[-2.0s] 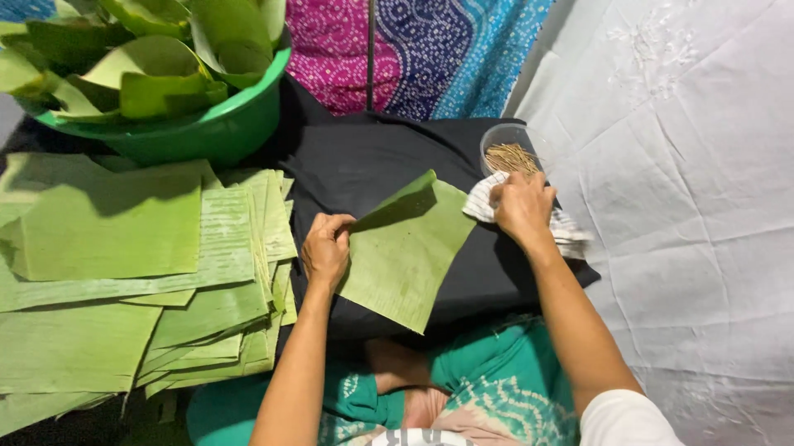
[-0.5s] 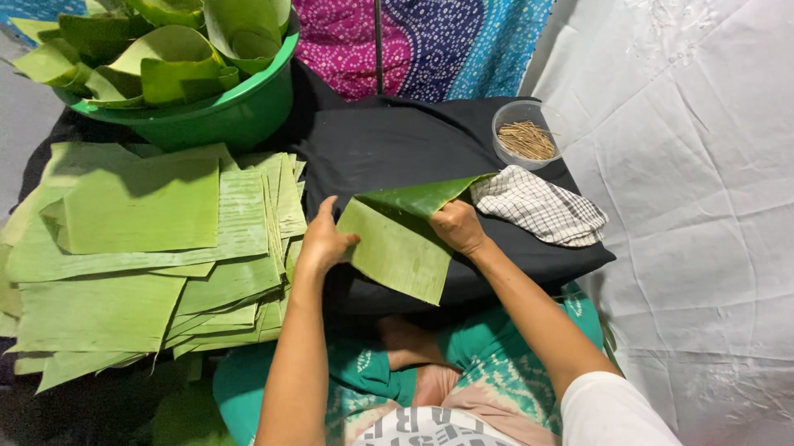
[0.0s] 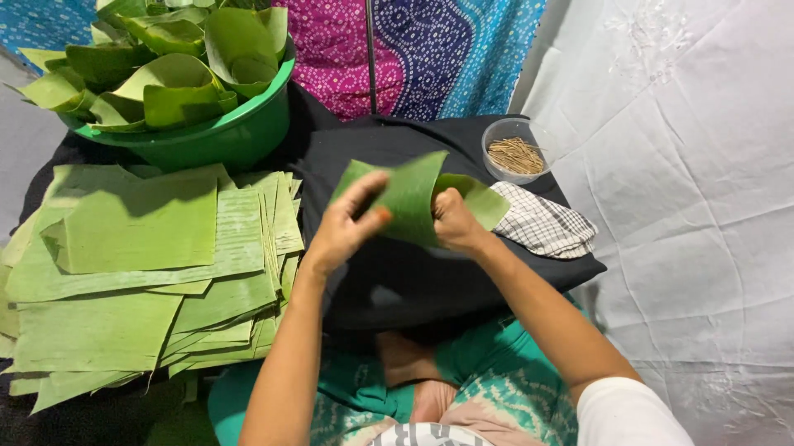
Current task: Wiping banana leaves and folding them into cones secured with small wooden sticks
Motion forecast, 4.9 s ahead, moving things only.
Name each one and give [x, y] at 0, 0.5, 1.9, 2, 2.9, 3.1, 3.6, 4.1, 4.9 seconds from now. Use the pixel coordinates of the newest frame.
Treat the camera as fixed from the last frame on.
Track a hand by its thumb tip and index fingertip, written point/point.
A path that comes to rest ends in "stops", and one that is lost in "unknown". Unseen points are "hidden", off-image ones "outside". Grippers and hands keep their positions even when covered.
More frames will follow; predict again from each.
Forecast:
banana leaf for rolled cone: [409, 202] [408, 215] [379, 168] [401, 171] [410, 195] [394, 206] [385, 217] [375, 211] [382, 204]
left hand: [391, 215]/[384, 173] [392, 287]/[399, 245] [393, 225]/[363, 206] [392, 238]/[367, 204] [408, 245]/[371, 191] [404, 249]/[368, 154] [407, 245]/[400, 230] [404, 236]/[398, 222] [403, 221]/[384, 226]
right hand: [419, 218]/[440, 231] [423, 200]/[412, 194] [382, 229]/[396, 195] [377, 233]/[385, 205] [401, 215]/[401, 212] [395, 236]/[392, 226] [386, 267]/[382, 207] [407, 255]/[407, 229] [441, 230]/[432, 193]

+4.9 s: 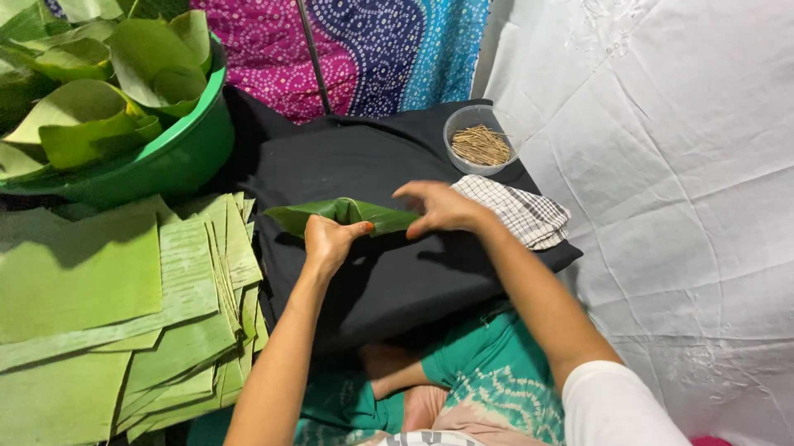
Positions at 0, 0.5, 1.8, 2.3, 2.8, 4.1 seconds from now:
banana leaf for rolled cone: [345, 216] [351, 218] [330, 190] [330, 192] [332, 195] [319, 202]
small wooden stick: hidden hidden [363, 198] [362, 200] [358, 204] [347, 202]
left hand: [370, 231]/[351, 238] [379, 233]/[360, 238] [356, 197]/[334, 191] [350, 199]/[331, 199] [360, 204]/[336, 201] [336, 205]/[316, 204]
right hand: [409, 237]/[396, 198] [469, 161]/[475, 156] [371, 201]/[366, 197] [371, 204]/[367, 203] [364, 205]/[363, 205] [358, 201]/[351, 203]

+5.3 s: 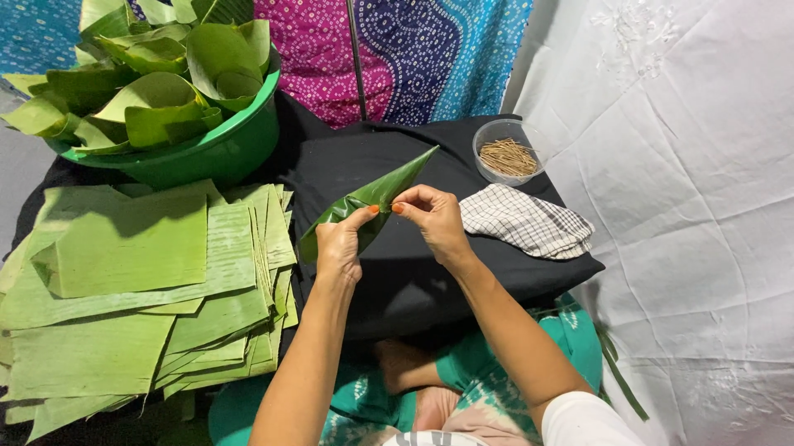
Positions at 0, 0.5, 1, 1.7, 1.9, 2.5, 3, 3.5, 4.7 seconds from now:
banana leaf for rolled cone: [368, 198] [367, 200] [357, 209] [361, 209] [361, 205] [314, 198] [405, 249] [380, 225] [371, 209]
left hand: [378, 210]/[363, 207] [382, 212]/[364, 205] [378, 225]/[361, 213] [358, 239]/[348, 232] [349, 234]/[347, 223] [372, 244]/[318, 187] [386, 300]/[385, 249] [325, 235]/[343, 207] [298, 261]/[313, 233]
right hand: [388, 208]/[391, 204] [386, 211]/[392, 206] [401, 221]/[411, 211] [401, 257]/[411, 242] [393, 265]/[404, 246] [364, 283]/[356, 240] [391, 232]/[382, 228] [417, 209]/[408, 200] [402, 205]/[390, 189]

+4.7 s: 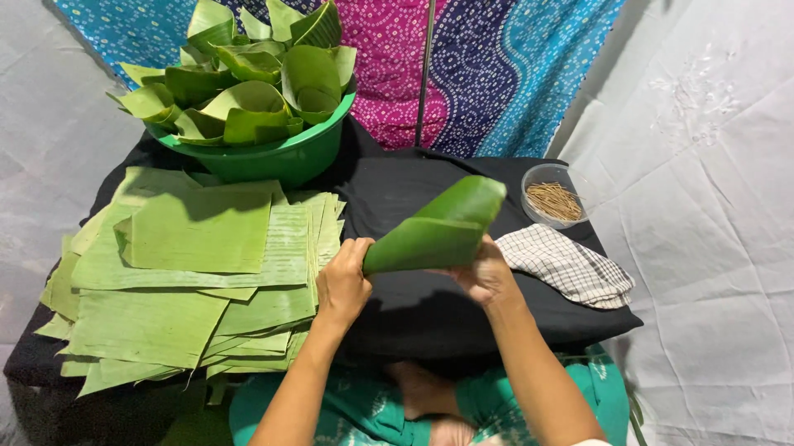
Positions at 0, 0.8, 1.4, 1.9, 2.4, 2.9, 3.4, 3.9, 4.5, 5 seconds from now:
banana leaf for rolled cone: [437, 233] [390, 100] [320, 83] [291, 105] [293, 114] [299, 108] stops
small rectangular banana leaf piece: [198, 230] [198, 230] [198, 230] [198, 230] [198, 230] [198, 230] [198, 230] [198, 230] [169, 228] [251, 227]
long pale ribbed banana leaf: [230, 280] [230, 280] [230, 280] [230, 280] [230, 280] [230, 280] [230, 280] [230, 280] [249, 256] [157, 265]
left hand: [356, 270]/[375, 245] [310, 110]/[278, 85] [287, 40]/[320, 66] [294, 108]/[269, 88] [267, 134]/[259, 99] [272, 114]/[267, 100] [327, 165]/[310, 131] [271, 249]/[257, 230] [214, 258]/[217, 250] [279, 290]/[285, 268]
right hand: [466, 234]/[454, 216] [408, 112]/[410, 88] [344, 84]/[336, 72] [307, 107]/[321, 98] [343, 111]/[328, 107] [336, 103]/[332, 96] [370, 205]/[363, 188] [330, 255]/[321, 236] [274, 290]/[266, 253] [299, 271]/[295, 265]

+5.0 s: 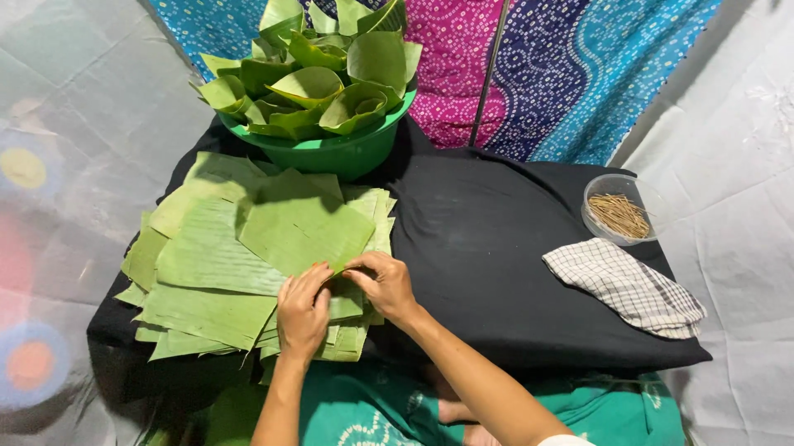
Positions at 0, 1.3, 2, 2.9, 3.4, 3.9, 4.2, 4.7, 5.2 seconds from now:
small rectangular banana leaf piece: [305, 228] [293, 243] [284, 201] [302, 215] stops
long pale ribbed banana leaf: [217, 258] [204, 246] [211, 231] [224, 248] stops
narrow light green banana leaf strip: hidden hidden hidden hidden [341, 276] [322, 231] [334, 255] [344, 260] [344, 260]
broad angular banana leaf piece: [206, 315] [206, 315] [206, 315] [206, 315] [206, 315] [220, 283] [280, 315] [376, 318] [435, 322]
left hand: [327, 291]/[335, 270] [281, 267]/[266, 268] [275, 232]/[249, 222] [311, 273]/[325, 257] [361, 313]/[356, 286] [265, 312]/[257, 285] [331, 334]/[337, 323] [423, 375]/[411, 321] [379, 316]/[369, 291]
right hand: [348, 274]/[344, 269] [361, 274]/[344, 259] [325, 330]/[322, 286] [324, 335]/[334, 302] [420, 287]/[419, 273] [357, 231]/[359, 210] [363, 224]/[373, 222] [439, 286]/[436, 277] [495, 274]/[498, 264]

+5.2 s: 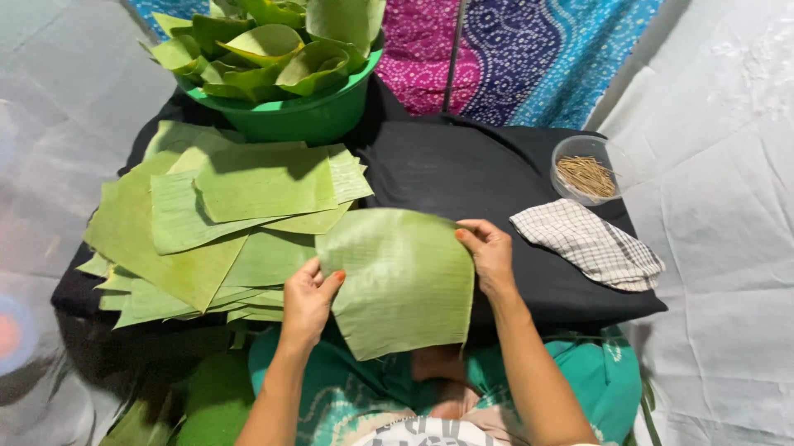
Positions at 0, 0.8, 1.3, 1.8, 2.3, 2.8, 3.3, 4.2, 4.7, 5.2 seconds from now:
broad angular banana leaf piece: [399, 280] [470, 208] [471, 210] [467, 206] [464, 203] [475, 217] [486, 242] [489, 243] [475, 237] [472, 253]
left hand: [342, 275]/[333, 252] [421, 205]/[417, 191] [418, 212]/[423, 191] [415, 213]/[414, 194] [410, 215]/[405, 196] [413, 176]/[394, 143] [492, 235]/[537, 178] [428, 221]/[398, 168] [413, 229]/[442, 209] [418, 237]/[443, 226]
right hand: [458, 233]/[461, 223] [527, 244]/[538, 219] [530, 246]/[537, 222] [538, 245]/[543, 217] [536, 241]/[553, 218] [541, 249]/[539, 240] [536, 226]/[536, 215] [534, 205]/[512, 197] [551, 194]/[536, 207] [577, 191]/[520, 223]

